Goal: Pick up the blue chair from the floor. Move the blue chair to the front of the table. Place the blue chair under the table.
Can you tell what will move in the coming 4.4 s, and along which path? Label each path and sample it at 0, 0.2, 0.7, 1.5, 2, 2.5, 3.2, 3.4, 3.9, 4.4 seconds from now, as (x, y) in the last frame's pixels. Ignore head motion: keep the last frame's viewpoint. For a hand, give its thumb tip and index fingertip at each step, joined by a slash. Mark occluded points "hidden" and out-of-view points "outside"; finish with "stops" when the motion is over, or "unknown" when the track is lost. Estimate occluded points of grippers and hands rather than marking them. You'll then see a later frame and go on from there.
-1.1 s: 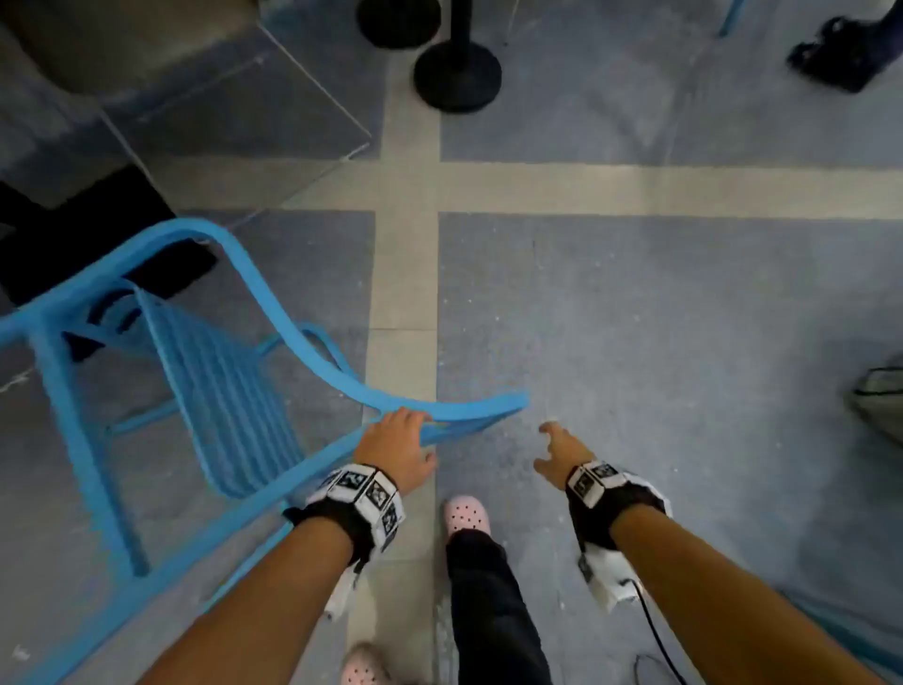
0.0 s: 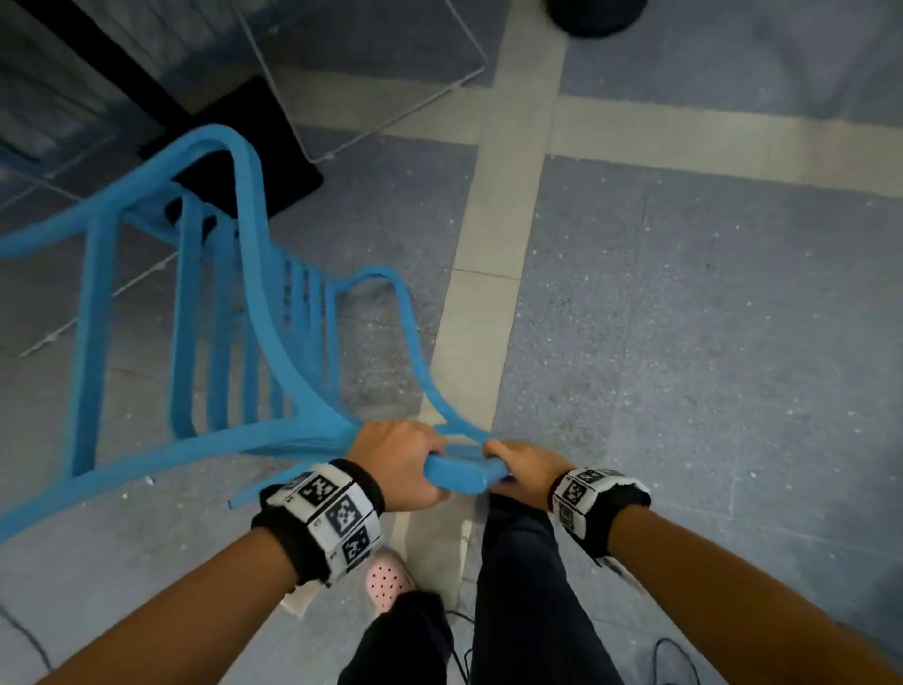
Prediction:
blue slatted chair: (261, 346) (145, 382) outside outside outside outside outside outside outside outside
left hand: (454, 483)/(441, 466) (336, 539)/(324, 518) outside outside outside outside outside outside outside outside
right hand: (488, 485)/(489, 460) (423, 518)/(418, 484) outside outside outside outside outside/(169, 601) (192, 499)/(232, 505) (86, 393)/(185, 371) (100, 264)/(147, 273)

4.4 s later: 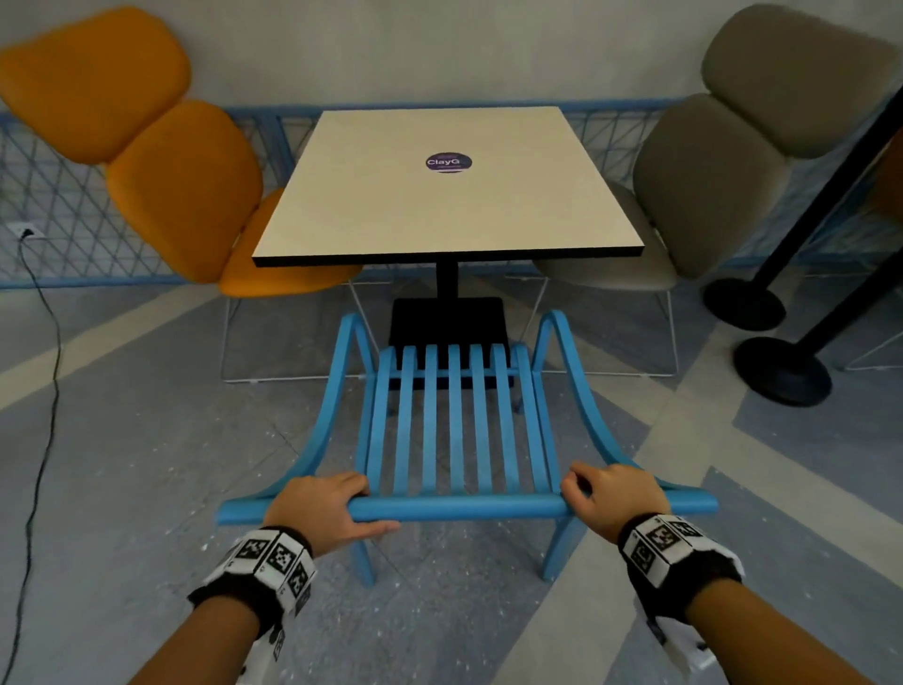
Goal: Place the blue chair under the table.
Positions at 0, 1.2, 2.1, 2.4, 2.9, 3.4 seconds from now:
blue slatted chair: (454, 431) (446, 385) (439, 381) (436, 380) (440, 373) (444, 385)
left hand: (391, 530)/(363, 504) (362, 427)/(347, 450) (358, 421)/(344, 448) (356, 418)/(345, 446) (359, 415)/(342, 445) (361, 421)/(351, 432)
right hand: (563, 475)/(579, 491) (546, 419)/(564, 440) (541, 408)/(562, 433) (538, 413)/(554, 436) (546, 410)/(563, 436) (546, 410)/(558, 424)

